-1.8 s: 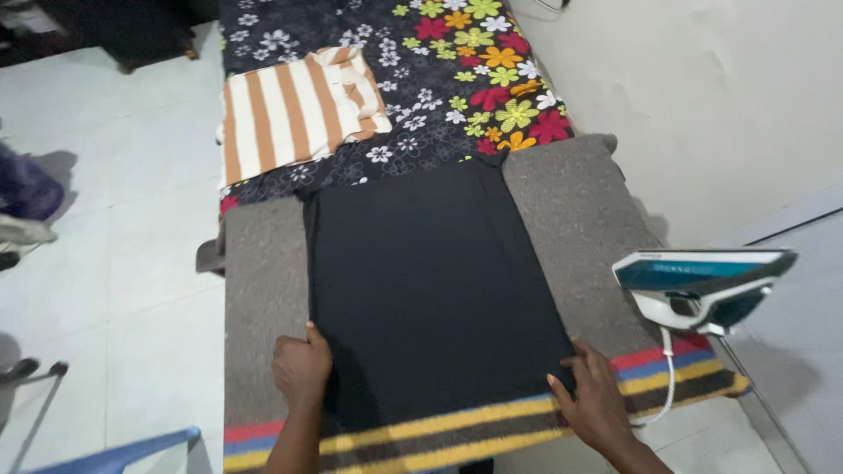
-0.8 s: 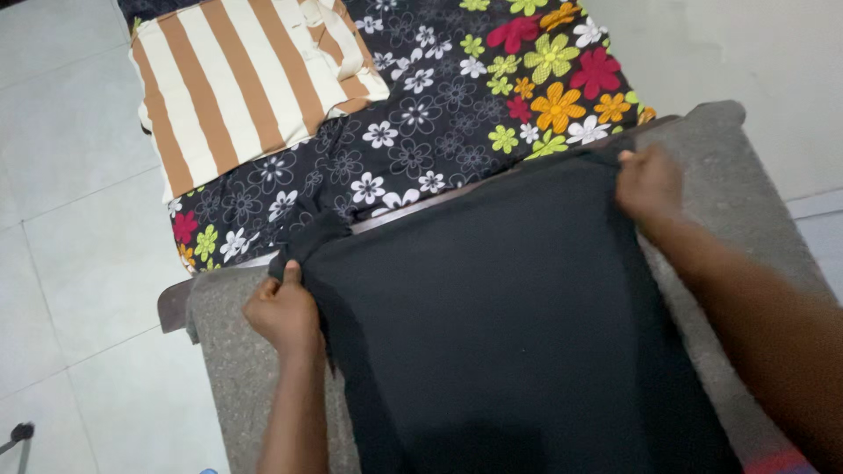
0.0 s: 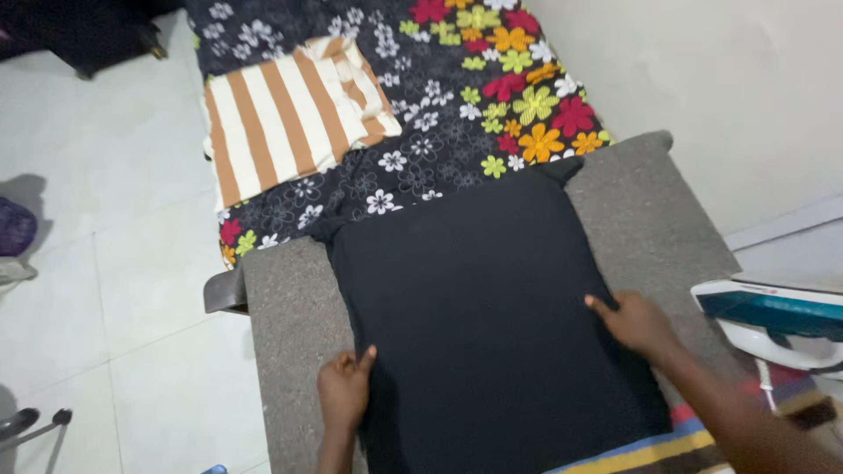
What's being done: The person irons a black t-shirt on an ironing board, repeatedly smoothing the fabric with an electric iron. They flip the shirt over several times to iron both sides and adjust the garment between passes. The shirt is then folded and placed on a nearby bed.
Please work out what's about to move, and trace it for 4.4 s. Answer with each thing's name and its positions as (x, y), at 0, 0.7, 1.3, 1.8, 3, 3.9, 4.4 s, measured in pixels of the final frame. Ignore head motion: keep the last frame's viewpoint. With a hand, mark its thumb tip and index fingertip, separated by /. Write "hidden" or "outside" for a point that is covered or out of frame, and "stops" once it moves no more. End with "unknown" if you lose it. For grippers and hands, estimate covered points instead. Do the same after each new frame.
black t-shirt: (485, 329) (494, 353) (495, 370) (501, 360) (475, 314) (482, 320) (485, 322)
teal and white electric iron: (777, 320) (777, 320) (777, 320) (787, 286) (449, 256) (492, 233) (518, 365)
left hand: (373, 351)/(361, 372) (375, 465)/outside outside (374, 430)/(372, 429) (286, 259)/(288, 259) (273, 268)/(277, 276) (294, 262)/(288, 277)
right hand: (589, 300)/(607, 323) (644, 378)/(654, 396) (678, 423)/(699, 439) (763, 338)/(774, 347) (441, 268)/(467, 248) (468, 211)/(498, 224) (508, 385)/(531, 383)

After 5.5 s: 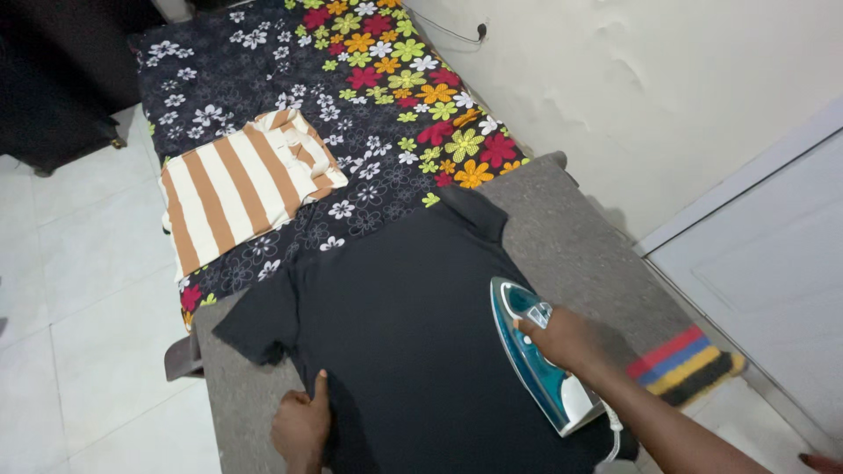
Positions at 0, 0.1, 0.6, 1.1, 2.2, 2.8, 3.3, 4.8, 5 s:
black t-shirt: (428, 358) (429, 360) (430, 361) (442, 353) (439, 352) (441, 358) (444, 347) (427, 355) (423, 356)
teal and white electric iron: (543, 355) (554, 376) (588, 427) (543, 393) (546, 452) (585, 423) (491, 419) (603, 418) (615, 416)
left hand: (321, 379)/(309, 408) (332, 393)/(319, 422) (358, 468)/outside outside outside outside outside outside outside
right hand: (519, 325)/(544, 334) (531, 347)/(552, 355) (573, 427)/(599, 418) (506, 374)/(535, 379) (510, 444)/(536, 425) (569, 431)/(595, 410) (466, 439)/(489, 405) (569, 390)/(590, 399) (585, 413)/(603, 402)

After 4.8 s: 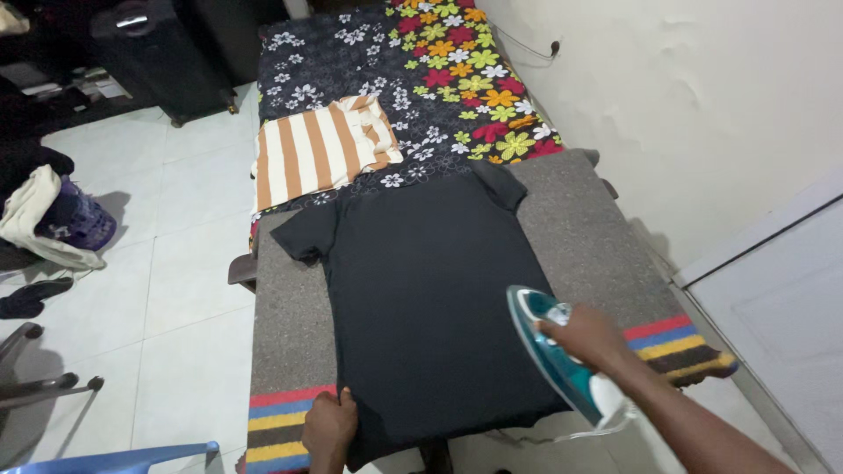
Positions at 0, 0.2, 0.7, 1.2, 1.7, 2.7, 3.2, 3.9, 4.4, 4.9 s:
teal and white electric iron: (564, 355) (576, 357) (527, 353) (505, 377) (531, 355) (366, 286) (374, 210) (424, 282) (489, 228) (552, 338)
left hand: (346, 390)/(338, 405) (346, 392)/(336, 407) (343, 395)/(336, 409) (371, 404)/(341, 391) (404, 351)/(377, 333) (323, 237)/(309, 223) (327, 239)/(307, 226) (328, 241)/(306, 227) (327, 241)/(305, 225) (330, 320)/(303, 314)
right hand: (537, 324)/(558, 341) (548, 346)/(570, 348) (506, 357)/(533, 349) (490, 397)/(508, 379) (513, 331)/(534, 352) (344, 277)/(369, 290) (355, 192)/(374, 206) (410, 284)/(437, 278) (479, 203)/(493, 225) (540, 308)/(556, 342)

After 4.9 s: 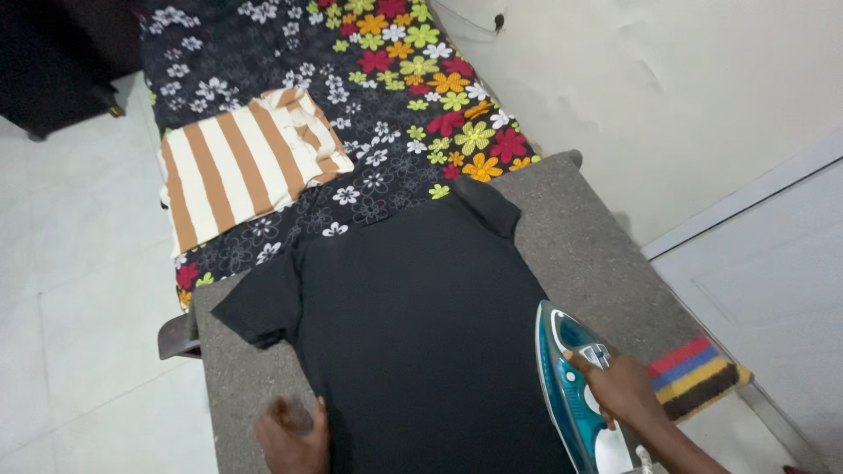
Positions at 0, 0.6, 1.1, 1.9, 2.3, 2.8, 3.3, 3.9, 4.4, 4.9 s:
black t-shirt: (428, 355) (436, 365) (458, 358) (441, 357) (452, 357) (450, 355) (453, 353) (441, 350) (441, 361) (441, 361)
teal and white electric iron: (586, 388) outside outside outside outside outside outside outside outside outside
left hand: (318, 406)/(281, 406) (364, 468)/outside outside outside outside outside outside outside outside (487, 457)/(421, 395)
right hand: (566, 355)/(589, 391) (531, 370)/(556, 377) (512, 444)/(514, 410) (562, 387)/(576, 389) (566, 424)/(592, 402) (445, 387)/(476, 373) outside/(480, 451) (536, 399)/(561, 408) (606, 375)/(633, 399) (613, 376)/(643, 393)

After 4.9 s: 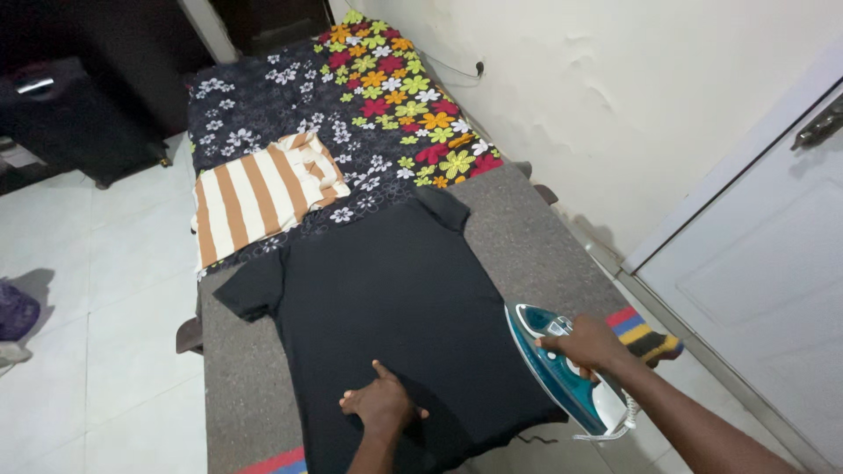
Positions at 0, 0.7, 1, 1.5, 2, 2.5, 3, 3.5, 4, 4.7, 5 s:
black t-shirt: (393, 336) (393, 336) (393, 336) (389, 340) (398, 294) (450, 148) (433, 40) (387, 71) (270, 78) (373, 308) (377, 327)
teal and white electric iron: (566, 369) (584, 275) (595, 298) stops
left hand: (427, 415)/(374, 363) (420, 415)/(369, 363) (421, 416)/(368, 362) (415, 400)/(374, 370) (436, 227)/(428, 182) (335, 123)/(314, 134) (146, 128)/(156, 118) outside outside (286, 454)/(269, 417) outside/(269, 460)
right hand: (540, 344)/(566, 359) (597, 315)/(587, 307) (599, 338)/(616, 332) (511, 356)/(524, 364) (435, 240)/(436, 222) outside outside outside outside (554, 343)/(537, 314) (565, 355)/(545, 330)

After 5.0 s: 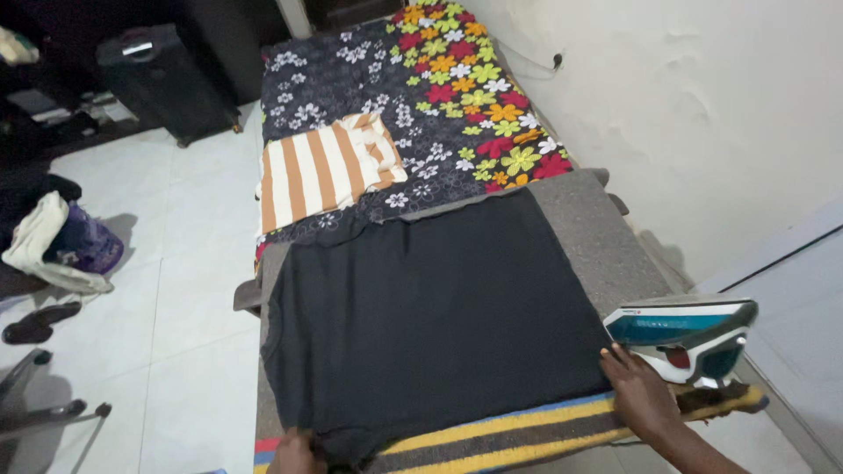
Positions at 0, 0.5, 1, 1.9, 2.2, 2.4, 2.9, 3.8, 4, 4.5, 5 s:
black t-shirt: (428, 323) (441, 319) (446, 310) (436, 307) stops
teal and white electric iron: (685, 340) (685, 340) (685, 340) (685, 340) (685, 340) (685, 340) (685, 340) (685, 340) (697, 328) (598, 349) (494, 359)
left hand: (321, 449)/(316, 429) (320, 323)/(311, 331) (306, 249)/(280, 246) (401, 275)/(390, 251) (338, 276)/(316, 258) (353, 283)/(325, 264) (424, 347)/(401, 323) (412, 396)/(361, 394) (413, 395)/(363, 393) (409, 401)/(362, 395) (288, 360)/(259, 382)
right hand: (623, 388)/(605, 357) (577, 360)/(582, 336) (539, 217)/(552, 216) (413, 280)/(424, 245) (526, 260)/(552, 232) (519, 271)/(551, 243) (513, 330)/(540, 299) (665, 398)/(687, 397) (672, 364)/(693, 366) (582, 346)/(599, 336) (491, 374)/(505, 355)

